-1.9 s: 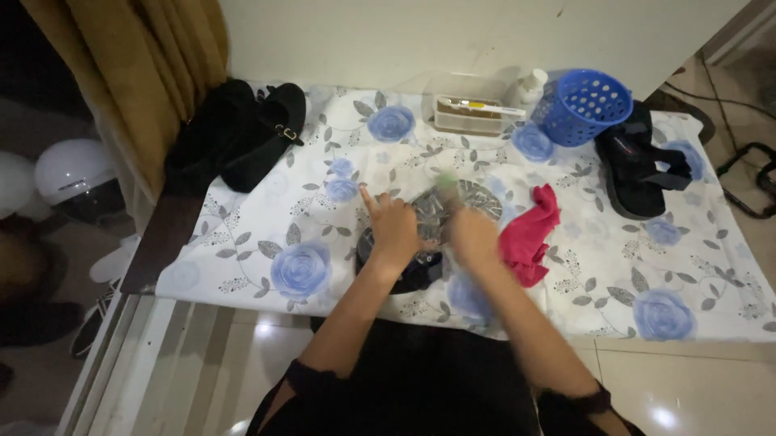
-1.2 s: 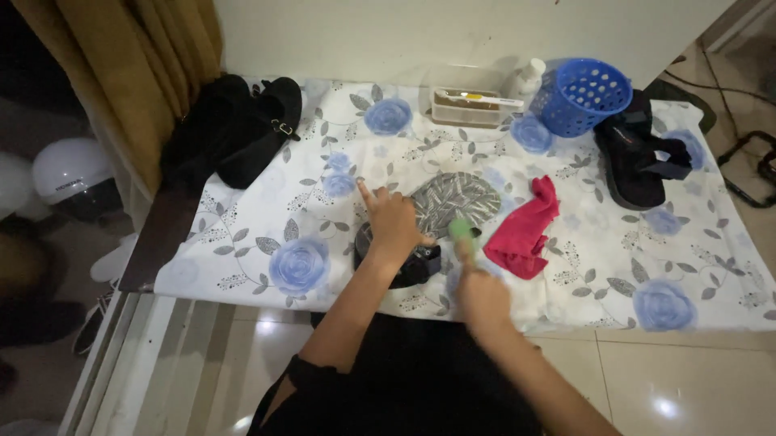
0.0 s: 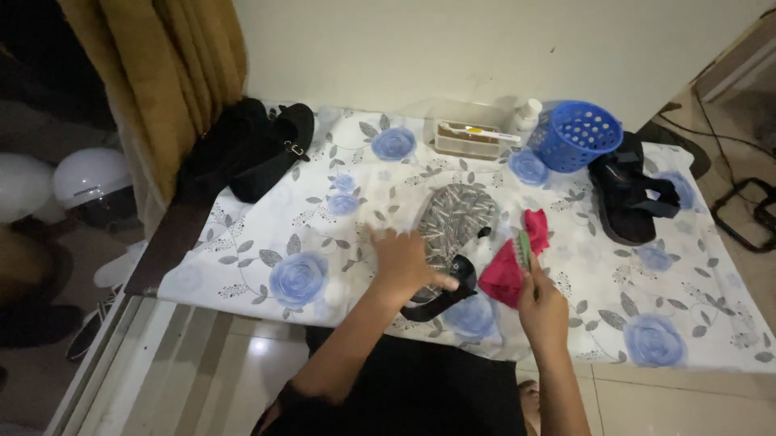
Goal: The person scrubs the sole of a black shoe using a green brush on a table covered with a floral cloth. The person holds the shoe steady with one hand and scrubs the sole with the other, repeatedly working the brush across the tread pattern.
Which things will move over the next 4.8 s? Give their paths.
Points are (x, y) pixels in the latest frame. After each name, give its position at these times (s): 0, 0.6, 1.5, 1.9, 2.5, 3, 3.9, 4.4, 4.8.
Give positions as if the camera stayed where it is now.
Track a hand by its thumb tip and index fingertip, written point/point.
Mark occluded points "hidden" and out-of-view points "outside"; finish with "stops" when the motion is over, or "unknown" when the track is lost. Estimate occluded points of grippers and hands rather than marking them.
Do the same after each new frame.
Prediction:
black sandal with grey patterned sole: (445, 242) (439, 239) (438, 235) (437, 233) (433, 234) (427, 235) (434, 235) (443, 225) (439, 235)
green scrub brush: (523, 249) (466, 246) (470, 219) (471, 224) (468, 185) (449, 200) (443, 213) (438, 243) (466, 189)
left hand: (463, 288)/(417, 246) (449, 287)/(396, 245) (445, 299)/(400, 255) (448, 302)/(401, 257) (443, 306)/(399, 253) (445, 308)/(401, 253) (449, 310)/(401, 255) (426, 272)/(402, 252) (453, 308)/(402, 254)
right hand: (524, 278)/(524, 254) (467, 288)/(465, 259) (467, 241)/(465, 223) (466, 250)/(468, 229) (468, 207)/(467, 185) (445, 218)/(447, 208) (444, 246)/(436, 219) (442, 281)/(434, 246) (460, 210)/(455, 198)

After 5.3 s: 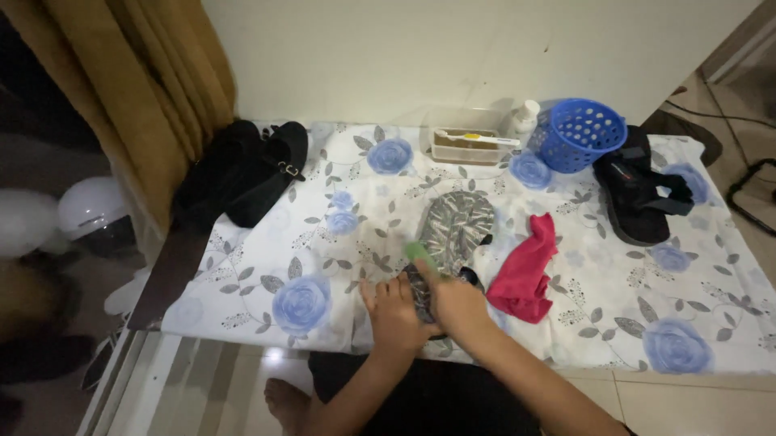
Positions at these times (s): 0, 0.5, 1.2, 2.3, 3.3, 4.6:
black sandal with grey patterned sole: (446, 249) (455, 255) (475, 262) stops
green scrub brush: (418, 257) (447, 282) (462, 277) (487, 232) (433, 313) (465, 334)
left hand: (455, 326)/(405, 274) (450, 323)/(405, 273) (459, 326)/(426, 275) stops
right hand: (439, 296)/(418, 257) (468, 316)/(451, 286) (472, 323)/(465, 311) (499, 262)/(493, 251) (455, 360)/(441, 318) (483, 389)/(470, 343)

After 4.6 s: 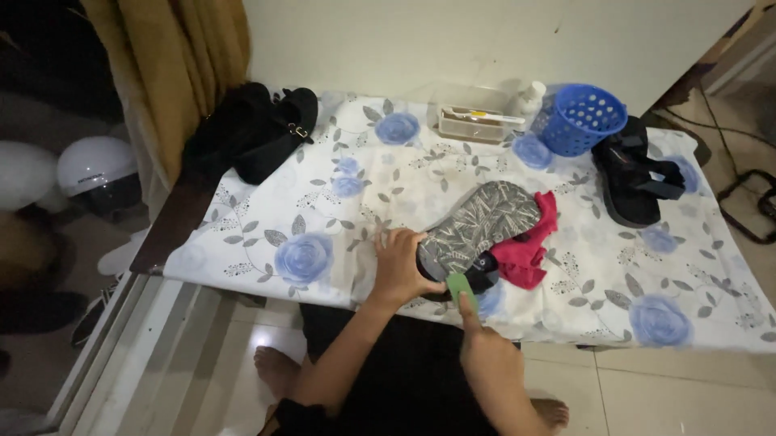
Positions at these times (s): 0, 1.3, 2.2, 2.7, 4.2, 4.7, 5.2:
green scrub brush: (461, 289) (474, 260) (503, 222) (470, 215) (475, 251) (486, 240) (508, 225)
left hand: (446, 288)/(424, 236) (452, 288)/(423, 237) (449, 288)/(424, 235) (450, 286)/(425, 237) (447, 274)/(417, 232) (450, 276)/(421, 235) (445, 266)/(414, 237)
right hand: (475, 340)/(465, 298) (482, 294)/(471, 261) (501, 249)/(503, 243) (473, 245)/(478, 249) (481, 287)/(473, 259) (492, 267)/(490, 242) (504, 261)/(502, 244)

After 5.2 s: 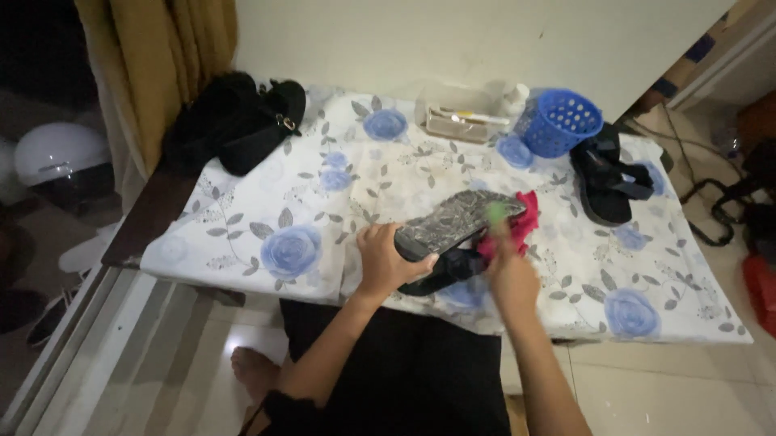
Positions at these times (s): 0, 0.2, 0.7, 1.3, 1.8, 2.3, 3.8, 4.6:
green scrub brush: (496, 218) (451, 242) (512, 213) (483, 230) (446, 245) (444, 254) (442, 281) (488, 193)
left hand: (435, 258)/(404, 230) (431, 254)/(403, 230) (434, 258)/(402, 228) (438, 280)/(417, 225) (441, 283)/(417, 228) (434, 281)/(412, 231) (434, 282)/(411, 229) (441, 278)/(414, 220)
right hand: (492, 253)/(490, 237) (460, 277)/(459, 264) (517, 250)/(514, 216) (480, 275)/(479, 269) (452, 292)/(447, 253) (456, 297)/(447, 272) (459, 321)/(446, 288) (492, 209)/(485, 206)

